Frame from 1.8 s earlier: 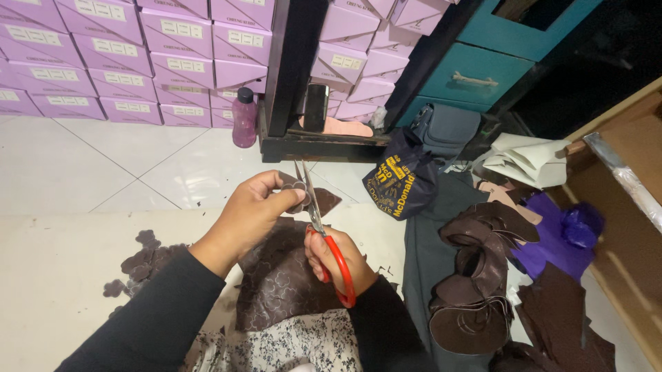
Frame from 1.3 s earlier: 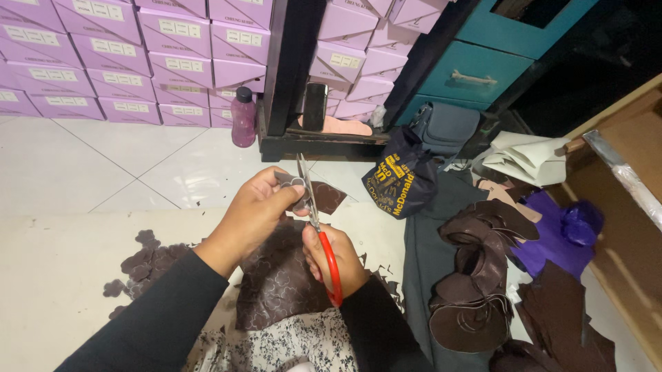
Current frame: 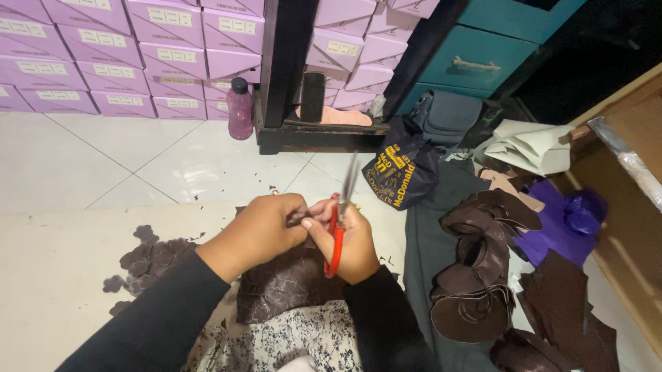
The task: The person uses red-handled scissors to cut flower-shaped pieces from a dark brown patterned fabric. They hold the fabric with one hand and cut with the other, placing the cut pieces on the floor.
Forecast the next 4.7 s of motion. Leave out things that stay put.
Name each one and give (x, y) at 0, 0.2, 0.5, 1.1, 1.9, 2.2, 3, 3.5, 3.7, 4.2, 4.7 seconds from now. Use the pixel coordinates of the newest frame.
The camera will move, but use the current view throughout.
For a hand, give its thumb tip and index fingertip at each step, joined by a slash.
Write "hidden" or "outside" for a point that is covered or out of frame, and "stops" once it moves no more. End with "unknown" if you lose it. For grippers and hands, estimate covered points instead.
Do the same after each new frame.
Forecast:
red-handled scissors: (340, 220) (345, 212) (372, 199) (375, 202) (315, 222) (310, 224) (314, 222) stops
small brown fabric flower piece: (300, 217) (308, 216) (324, 214) (323, 198) (287, 174) (285, 169) (290, 167) (288, 166) (284, 167) (276, 170) (290, 181)
left hand: (303, 231)/(295, 221) (310, 230)/(306, 218) (318, 232)/(322, 204) (313, 199)/(297, 216) (287, 177)/(286, 186) (287, 171)/(289, 182) (293, 171)/(295, 180) (291, 168)/(290, 179) (287, 169)/(286, 179) (280, 171)/(282, 182) (293, 182)/(292, 176)
right hand: (308, 223)/(323, 221) (316, 215)/(330, 214) (337, 205)/(349, 206) (337, 207)/(352, 209) (299, 225)/(298, 237) (298, 227)/(295, 240) (305, 218)/(301, 245) (304, 219)/(308, 246) (303, 222)/(309, 246) (300, 227)/(312, 253) (307, 225)/(306, 248)

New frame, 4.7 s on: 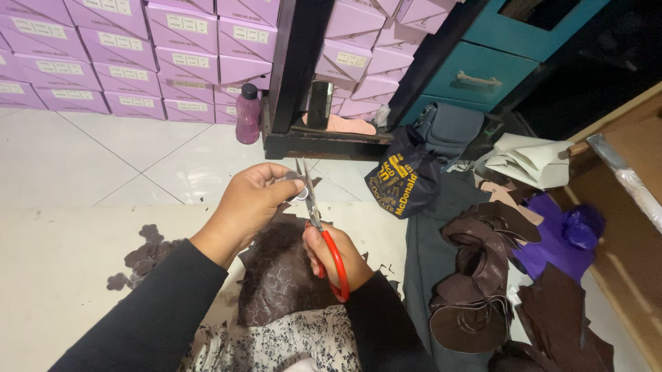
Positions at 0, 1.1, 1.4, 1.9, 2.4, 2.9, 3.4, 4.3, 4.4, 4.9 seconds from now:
red-handled scissors: (320, 227) (322, 228) (323, 228) (322, 228) (322, 230) (357, 213) (350, 214) (353, 211) (361, 208) (333, 215)
brown fabric piece with white flower outline: hidden hidden hidden hidden hidden hidden hidden hidden (306, 214) (299, 173)
left hand: (299, 185)/(298, 180) (302, 189)/(301, 190) (302, 187)/(301, 188) (299, 184)/(300, 186) (295, 187)/(296, 186) (295, 189)/(303, 187) (185, 223)/(166, 219) (327, 193)/(327, 197) (308, 179)/(317, 196) (298, 181)/(299, 174)
right hand: (311, 228)/(309, 250) (312, 228)/(311, 248) (312, 224)/(313, 249) (312, 226)/(316, 252) (313, 230)/(319, 256) (351, 203)/(336, 223) (335, 210)/(330, 229) (319, 220)/(327, 219) (327, 217)/(336, 215) (312, 220)/(317, 228)

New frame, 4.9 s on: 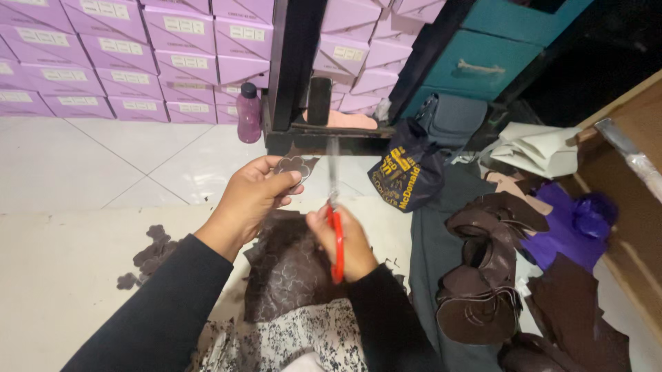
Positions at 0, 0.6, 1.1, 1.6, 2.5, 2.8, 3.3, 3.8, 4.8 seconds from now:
red-handled scissors: (333, 210) (319, 214) (321, 213) (320, 214) (318, 220) (318, 218) (320, 219) (315, 221) (315, 221)
brown fabric piece with white flower outline: (296, 168) (295, 168) (299, 167) (298, 165) (289, 168) (289, 165) (289, 167) (281, 171) (277, 172)
left hand: (295, 176)/(297, 169) (298, 171)/(299, 170) (300, 168)/(300, 171) (301, 168)/(300, 169) (300, 172)/(294, 164) (298, 170)/(292, 164) (298, 177)/(293, 165) (288, 179)/(282, 159) (285, 178)/(277, 163)
right hand: (311, 215)/(318, 223) (308, 213)/(307, 234) (311, 208)/(309, 236) (310, 211)/(309, 234) (305, 219)/(305, 237) (306, 214)/(312, 240) stops

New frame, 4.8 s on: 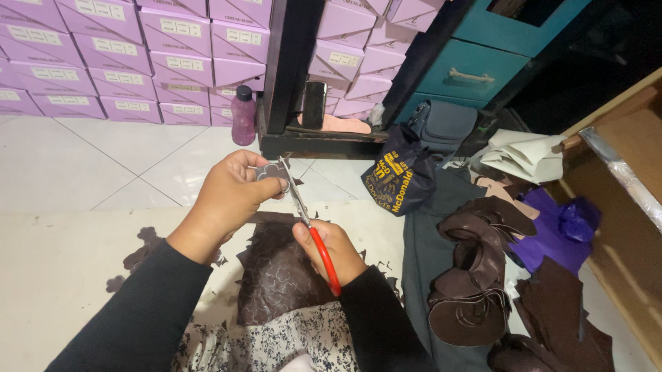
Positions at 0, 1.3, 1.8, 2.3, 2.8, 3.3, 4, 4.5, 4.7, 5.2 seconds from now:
brown fabric piece with white flower outline: (273, 177) (289, 187) (292, 182) (284, 184) (286, 186) (285, 186) (293, 175) (289, 173) stops
left hand: (281, 183)/(273, 168) (289, 186)/(289, 186) (294, 182)/(293, 178) (285, 175)/(288, 182) (291, 179)/(291, 186) (290, 179)/(290, 186) (295, 180)/(301, 182) (293, 178)/(297, 181) stops
right hand: (298, 225)/(305, 249) (307, 221)/(308, 246) (308, 216)/(310, 240) (300, 227)/(302, 246) (304, 223)/(306, 246) (303, 223)/(304, 245) (306, 218)/(309, 240) stops

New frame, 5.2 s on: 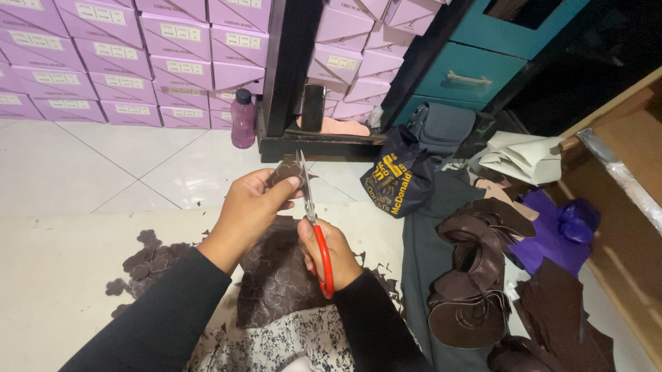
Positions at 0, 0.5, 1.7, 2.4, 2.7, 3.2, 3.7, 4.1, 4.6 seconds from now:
brown fabric piece with white flower outline: (289, 176) (285, 176) (272, 186) (273, 188) (281, 188) (295, 192) (295, 186) (287, 186) (281, 177)
left hand: (294, 181)/(299, 181) (291, 184)/(296, 185) (278, 194)/(282, 197) (276, 193)/(277, 192) (283, 194)/(283, 189) (295, 190)/(287, 191) (292, 186)/(292, 186) stops
right hand: (303, 221)/(304, 245) (300, 223)/(304, 248) (294, 235)/(300, 256) (297, 235)/(303, 257) (300, 232)/(301, 255) (303, 224)/(302, 243) (303, 222)/(305, 246) (302, 222)/(307, 249) (298, 230)/(298, 248)

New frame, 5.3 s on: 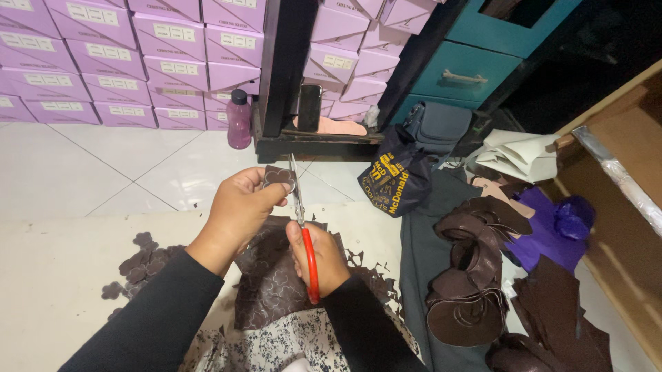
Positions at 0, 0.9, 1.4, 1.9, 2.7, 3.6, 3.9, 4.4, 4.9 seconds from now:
brown fabric piece with white flower outline: (278, 180) (269, 175) (272, 177) (271, 176) (264, 184) (274, 187) (283, 194) (287, 198) (281, 199)
left hand: (286, 187)/(288, 184) (273, 183)/(268, 164) (279, 187)/(273, 166) (278, 186)/(271, 166) (265, 192)/(252, 165) (276, 192)/(272, 179) (283, 196)/(282, 195) (290, 197)/(287, 199) (286, 193)/(290, 196)
right hand: (292, 225)/(297, 252) (288, 230)/(299, 254) (290, 229)/(295, 251) (290, 227)/(299, 252) (285, 237)/(300, 258) (292, 237)/(293, 255) (299, 233)/(292, 253) (300, 228)/(299, 250) (295, 232)/(297, 250)

